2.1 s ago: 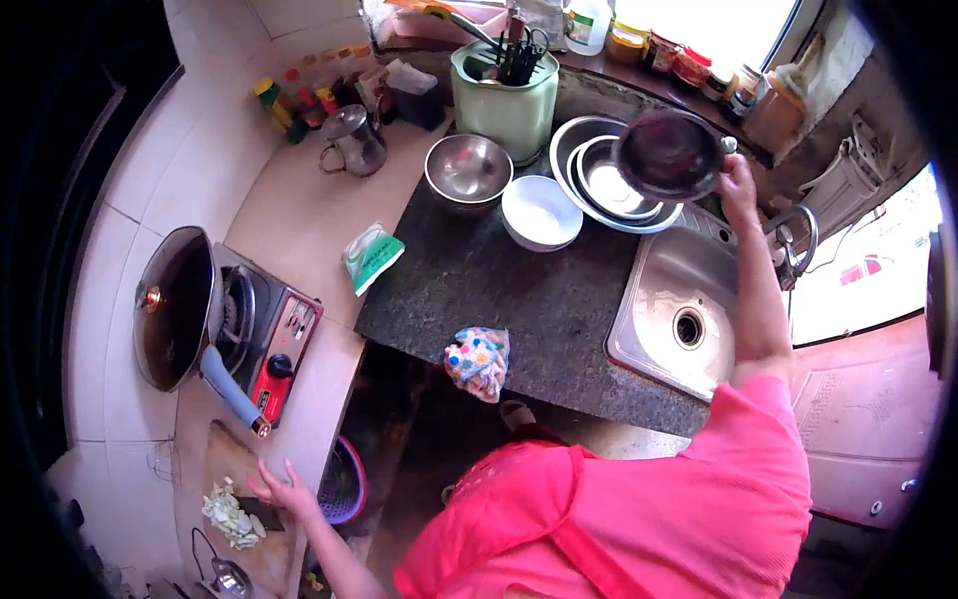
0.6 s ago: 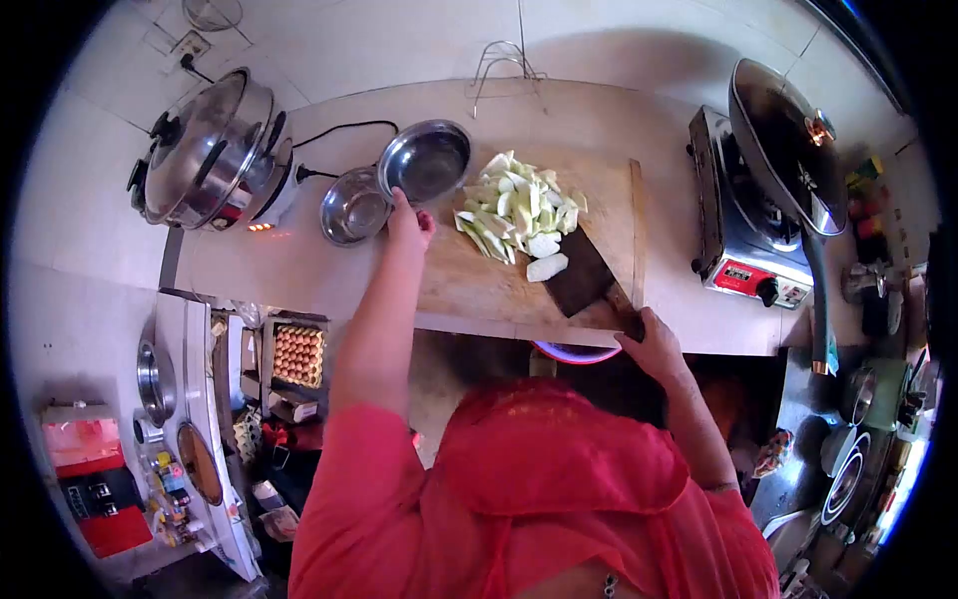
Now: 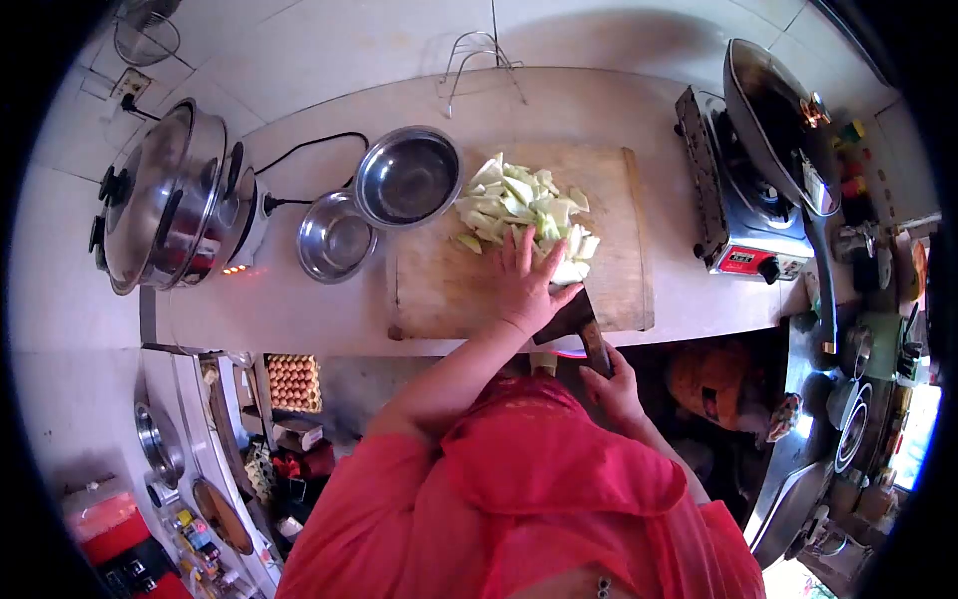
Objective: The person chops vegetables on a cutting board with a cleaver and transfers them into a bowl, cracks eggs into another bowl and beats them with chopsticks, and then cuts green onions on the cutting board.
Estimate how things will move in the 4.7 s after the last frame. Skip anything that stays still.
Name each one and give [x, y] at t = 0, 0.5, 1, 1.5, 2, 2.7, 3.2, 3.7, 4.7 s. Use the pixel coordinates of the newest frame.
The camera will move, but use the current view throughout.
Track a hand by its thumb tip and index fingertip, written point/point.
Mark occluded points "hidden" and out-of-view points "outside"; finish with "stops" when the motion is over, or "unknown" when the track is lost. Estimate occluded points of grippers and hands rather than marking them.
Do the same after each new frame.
cleaver: [569, 314] [499, 277] [586, 265] [613, 286] [531, 323] [445, 267] [641, 231] [585, 238] [447, 239]
sliced pale green vegetables: [524, 214] [482, 198] [494, 198] [552, 235] [514, 227] [403, 172] [406, 177] [406, 177] [399, 171]
left hand: [576, 286]/[565, 239] [497, 227]/[471, 187] [455, 152]/[448, 136] [566, 224]/[545, 202] [554, 290]/[544, 238] [442, 173]/[419, 156] [536, 191]/[519, 168] [515, 269]/[483, 223] [440, 170]/[429, 155]
right hand: [582, 372]/[594, 345] [530, 343]/[546, 312] [611, 376]/[629, 347] [602, 375]/[614, 358] [536, 377]/[554, 350] [504, 344]/[512, 328] [660, 312]/[656, 310] [623, 312]/[625, 302] [508, 301]/[510, 299]

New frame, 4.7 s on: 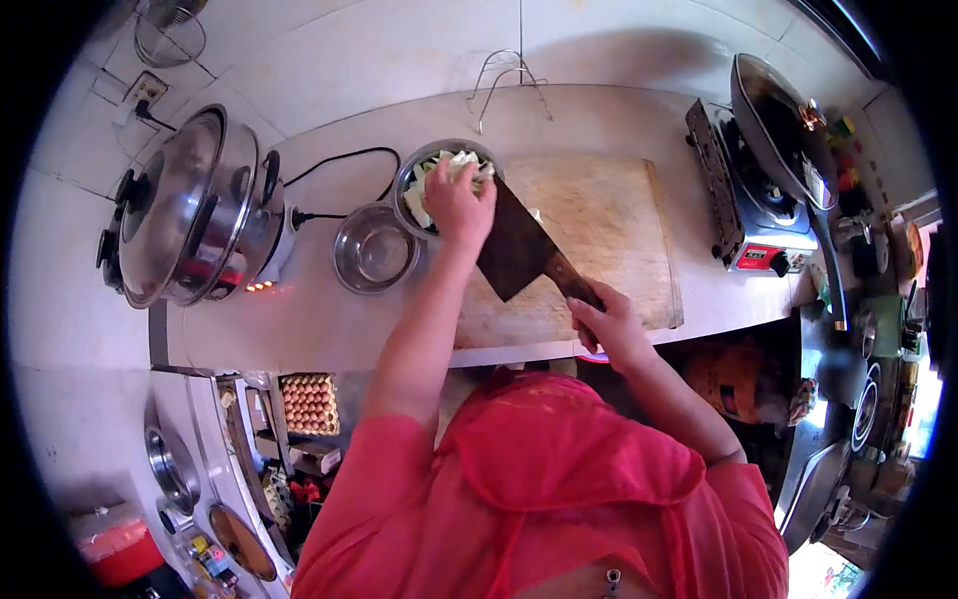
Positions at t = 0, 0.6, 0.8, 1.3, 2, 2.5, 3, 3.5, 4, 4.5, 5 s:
deep steel bowl: [446, 189] [446, 189] [446, 189] [446, 189] [446, 189] [451, 186] [421, 135] stops
cleaver: [516, 244] [600, 233] [573, 255] [534, 255] [583, 245] [586, 250] [599, 243] [559, 233] [518, 248] [629, 234] [604, 221]
sliced pale green vegetables: [448, 183] [447, 189] [447, 189] [447, 189] [447, 189] [447, 186] [421, 135] stops
left hand: [488, 181]/[475, 167] [534, 258]/[516, 227] [539, 246]/[520, 214] [488, 195]/[487, 184] [420, 248]/[418, 250] [442, 224]/[440, 214] [417, 154]/[414, 155] [458, 160]/[438, 139] [454, 138]/[454, 135] [475, 181]/[472, 167] [500, 276]/[498, 269]
right hand: [571, 302]/[570, 301] [637, 310]/[634, 303] [616, 326]/[615, 314] [593, 340]/[593, 311] [643, 337]/[641, 316] [638, 341]/[635, 324] [653, 340]/[653, 321] [631, 324]/[632, 298] [606, 334]/[607, 306] [651, 335]/[672, 309] [630, 305]/[634, 291]

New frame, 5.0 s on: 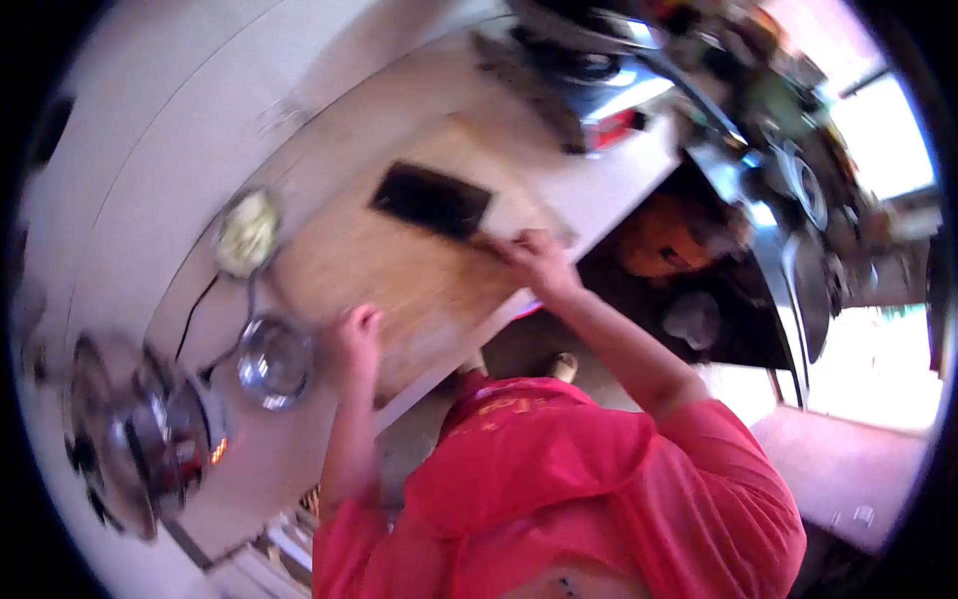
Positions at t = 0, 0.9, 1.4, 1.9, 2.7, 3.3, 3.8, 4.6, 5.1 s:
polka-dot cloth: [733, 232] [733, 232] [738, 223] [783, 242] [773, 237] stops
left hand: [379, 316]/[373, 311] [721, 260]/[717, 259] [754, 230]/[762, 214] [804, 244]/[817, 224] [826, 287]/[830, 293] [827, 312]/[823, 309] [850, 321]/[850, 321] [778, 270]/[773, 267] [734, 248]/[733, 245]
right hand: [505, 262]/[502, 246] [746, 347]/[746, 339] [792, 339]/[791, 333] [828, 314]/[824, 312] [842, 293]/[839, 289] [847, 296]/[853, 288] [826, 324]/[827, 318] [798, 245]/[794, 239] [796, 186]/[797, 186]

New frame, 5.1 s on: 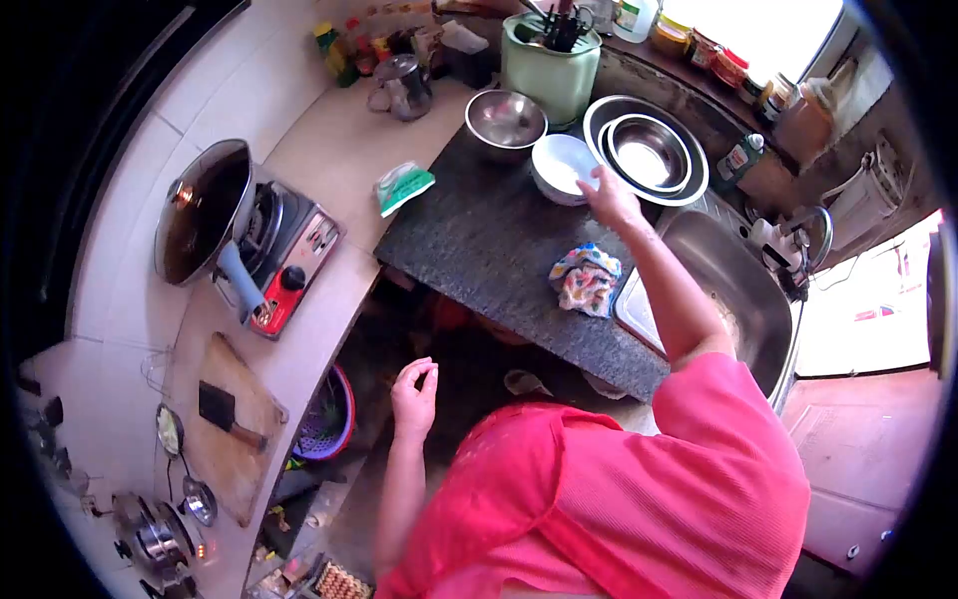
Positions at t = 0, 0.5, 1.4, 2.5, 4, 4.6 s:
wide-rimmed steel bowl: [199, 502] [199, 502] [199, 502] [199, 502] [213, 549] outside
white bowl: [566, 166] [568, 169] [553, 188] [542, 196] hidden hidden
left hand: [432, 372]/[432, 368] [493, 329]/[492, 323] [514, 306]/[513, 304] [460, 322]/[459, 314] outside outside
right hand: [580, 184]/[594, 177] [586, 205]/[579, 204] [579, 228]/[580, 228] [548, 218]/[546, 201] [216, 541]/[216, 538] outside

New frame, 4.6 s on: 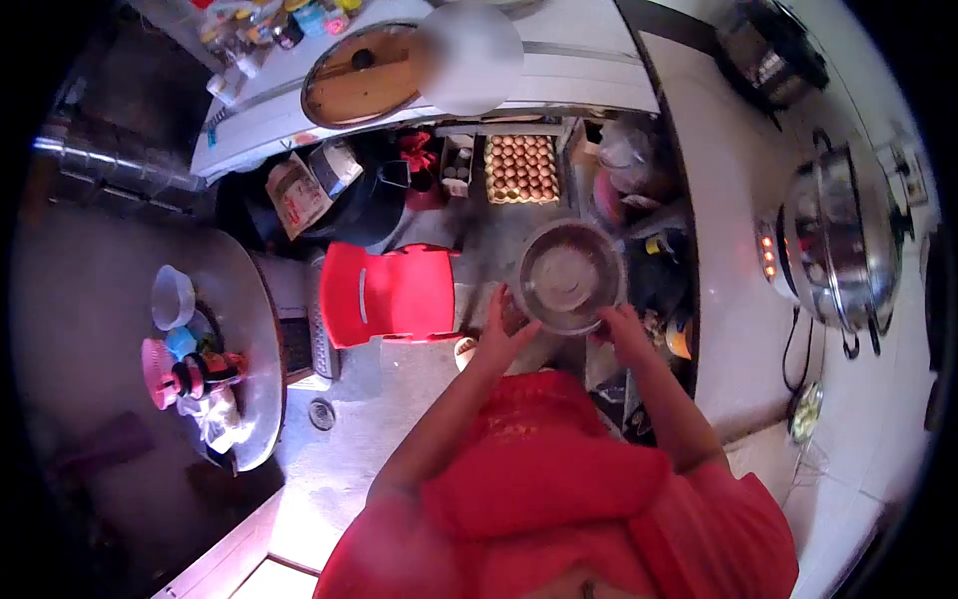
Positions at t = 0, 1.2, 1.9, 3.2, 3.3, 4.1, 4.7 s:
wide-rimmed steel bowl: [569, 276] [489, 273] [497, 271] [456, 283] [469, 288] outside outside
brown egg: hidden hidden [549, 187] [523, 285] [538, 325] outside outside
left hand: [534, 320]/[506, 285] [489, 285]/[473, 283] [498, 279]/[482, 280] [449, 309]/[434, 292] [455, 316]/[443, 294] outside outside
right hand: [599, 309]/[594, 307] [522, 200]/[517, 183] [541, 174]/[541, 180] [524, 290]/[521, 273] [537, 335]/[536, 316] outside outside

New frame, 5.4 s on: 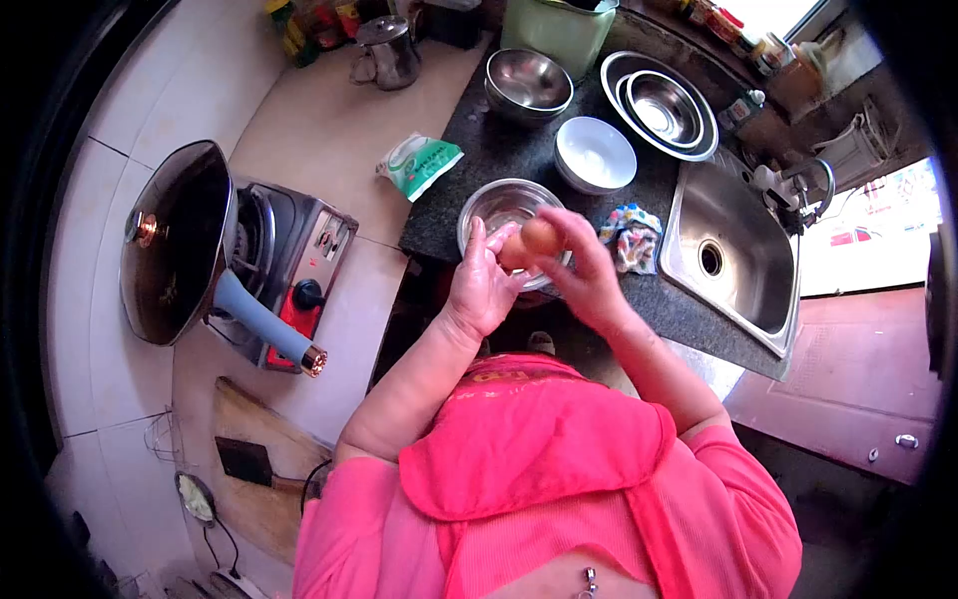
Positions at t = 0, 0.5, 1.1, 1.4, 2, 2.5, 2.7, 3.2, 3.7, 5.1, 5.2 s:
brown egg: [542, 235] [580, 242] [578, 237] [559, 228] [539, 208] [536, 205] [532, 207] [580, 162] [591, 298] hidden hidden
brown egg: [515, 252] [527, 236] [547, 263] [532, 249] hidden hidden hidden hidden [552, 321] [632, 283] [621, 271]
left hand: [473, 220]/[525, 221] [525, 242]/[522, 211] [579, 262]/[571, 225] [559, 249]/[544, 213] [539, 229]/[527, 189] [530, 225]/[523, 184] [517, 228]/[520, 185] [492, 213]/[494, 173] [572, 318]/[583, 279] [538, 301]/[547, 294] [545, 287]/[549, 267]
right hand: [540, 260]/[544, 211] [602, 214]/[572, 214] [586, 253]/[579, 221] [569, 243]/[565, 201] [552, 230]/[545, 186] [546, 228]/[538, 184] [550, 222]/[538, 182] [584, 194]/[584, 145] [609, 313]/[598, 286] [618, 293]/[640, 269] [629, 277]/[623, 255]

